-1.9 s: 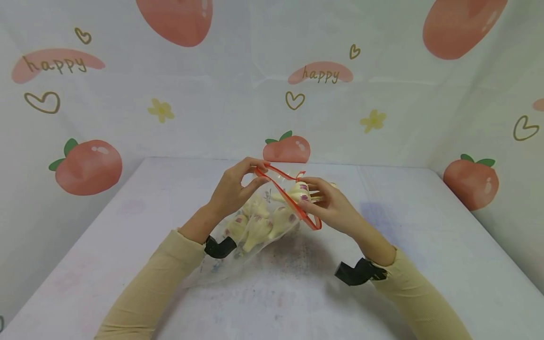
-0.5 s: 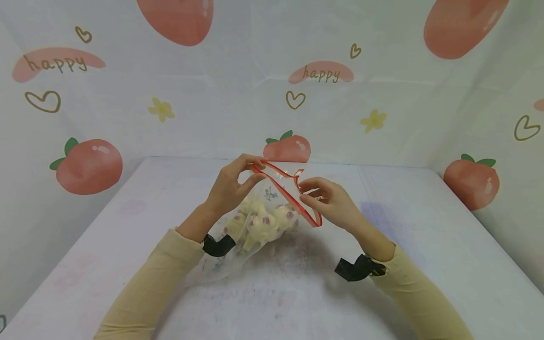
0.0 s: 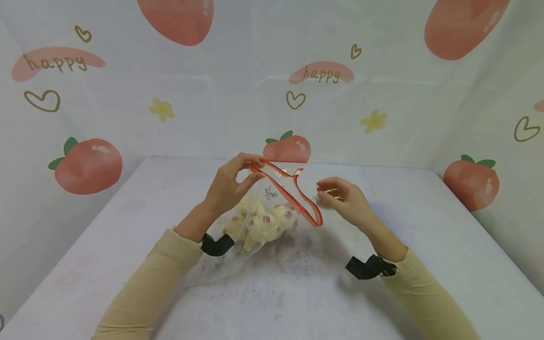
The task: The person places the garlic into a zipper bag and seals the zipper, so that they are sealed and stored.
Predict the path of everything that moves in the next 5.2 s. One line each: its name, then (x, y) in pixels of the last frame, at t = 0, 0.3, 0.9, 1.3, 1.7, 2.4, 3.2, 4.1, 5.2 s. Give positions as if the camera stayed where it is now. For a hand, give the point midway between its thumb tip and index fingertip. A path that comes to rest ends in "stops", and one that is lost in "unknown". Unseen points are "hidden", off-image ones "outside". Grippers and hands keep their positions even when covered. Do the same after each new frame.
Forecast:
white garlic bulb with purple marks: (286, 217) (283, 212) (274, 210) (271, 213) (273, 215) (273, 217) stops
white garlic bulb with purple marks: (331, 193) (331, 193) (331, 193) (331, 193) (331, 193) (331, 193) (332, 193) (331, 192) (336, 183)
left hand: (261, 170) (255, 163) (248, 155) (249, 157) (252, 162) (255, 166) (258, 169) stops
right hand: (316, 192) (322, 190) (328, 188) (332, 187) (337, 187) (331, 189) (329, 189) (328, 188) (339, 176)

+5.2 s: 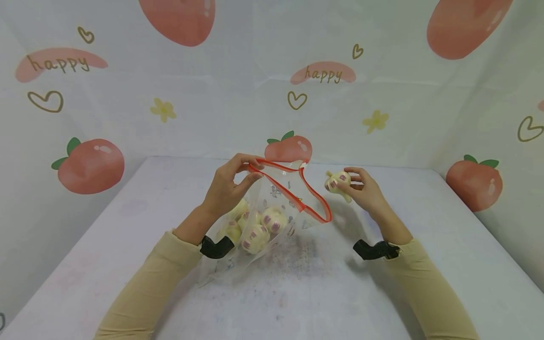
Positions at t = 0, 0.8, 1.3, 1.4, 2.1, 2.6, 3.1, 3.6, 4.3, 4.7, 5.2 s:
white garlic bulb with purple marks: (338, 183) (339, 177) (340, 175) (341, 174) (335, 175) (324, 180) (311, 187) (303, 190) (296, 191) (295, 191) (290, 214)
right hand: (340, 177) (342, 171) (345, 168) (345, 168) (340, 170) (328, 177) (314, 183) (302, 189) (296, 189) stops

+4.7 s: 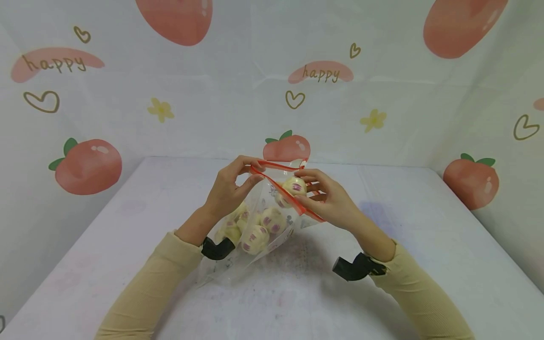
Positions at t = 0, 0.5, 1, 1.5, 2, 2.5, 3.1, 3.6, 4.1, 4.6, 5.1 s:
clear zipper bag with red seal: (264, 220) (263, 221) (264, 221) (270, 226) (273, 229) (273, 224) (275, 225) (273, 222) (270, 216) (268, 209) (267, 209)
white garlic bulb with purple marks: (272, 221) (269, 222) (269, 223) (272, 222) (273, 223) (274, 224) (275, 225) (275, 214) (269, 206) (266, 201) (266, 200)
white garlic bulb with purple marks: (293, 190) (289, 213) (291, 216) (295, 223) (296, 227) (297, 227) (300, 234) (295, 232) (284, 230) (274, 224) (273, 222)
left hand: (260, 173) (260, 174) (262, 175) (277, 185) (297, 206) (331, 271) (321, 269) (295, 263) (274, 259) (259, 256) (258, 253)
right hand: (293, 188) (293, 190) (306, 171) (307, 178) (316, 176) (320, 177) (323, 179) (328, 181) (328, 186) (328, 190) (328, 191)

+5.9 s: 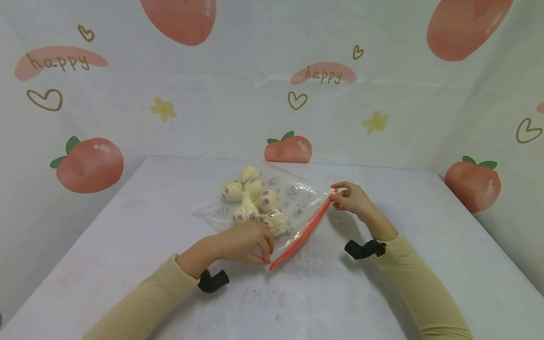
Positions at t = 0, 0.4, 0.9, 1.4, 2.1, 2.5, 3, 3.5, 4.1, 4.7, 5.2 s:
clear zipper bag with red seal: (269, 210) (269, 211) (270, 216) (271, 217) (269, 219) stops
left hand: (265, 267) (269, 263) (300, 205) (320, 178) (328, 184) (328, 185) (327, 183) (327, 181) stops
right hand: (329, 193) (330, 193) (330, 192) (331, 192) (329, 190) (328, 191) (328, 193) (323, 198) (321, 203) (319, 207) (317, 209)

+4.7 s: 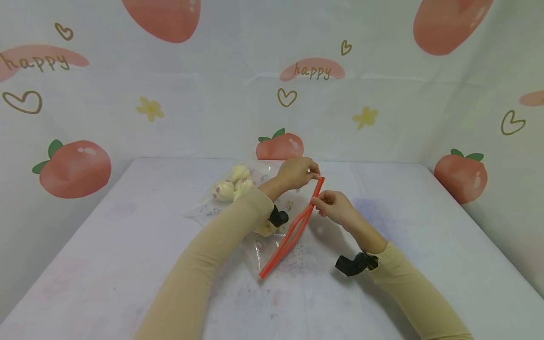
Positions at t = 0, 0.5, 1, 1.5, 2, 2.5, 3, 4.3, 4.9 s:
left hand: (318, 178) (316, 176) (313, 174) (311, 174) (310, 173) (308, 172) (307, 170) (305, 166) (305, 164)
right hand: (311, 204) (309, 207) (307, 211) (305, 215) (304, 218) (302, 221) (299, 225) (289, 237) (284, 243)

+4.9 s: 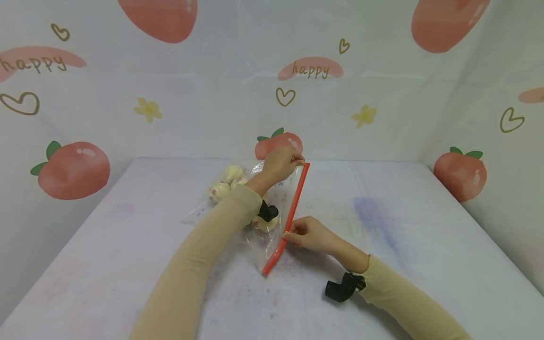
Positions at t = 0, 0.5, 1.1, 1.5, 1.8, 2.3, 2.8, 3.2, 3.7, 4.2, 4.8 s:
left hand: (303, 163) (302, 162) (301, 162) (300, 160) (299, 157) (297, 155) (297, 158) (296, 158) (297, 154) (296, 152) (297, 158)
right hand: (284, 242) (281, 246) (278, 251) (277, 253) (276, 255) (274, 258) (273, 260) (275, 256) (273, 263) (271, 270) (271, 268)

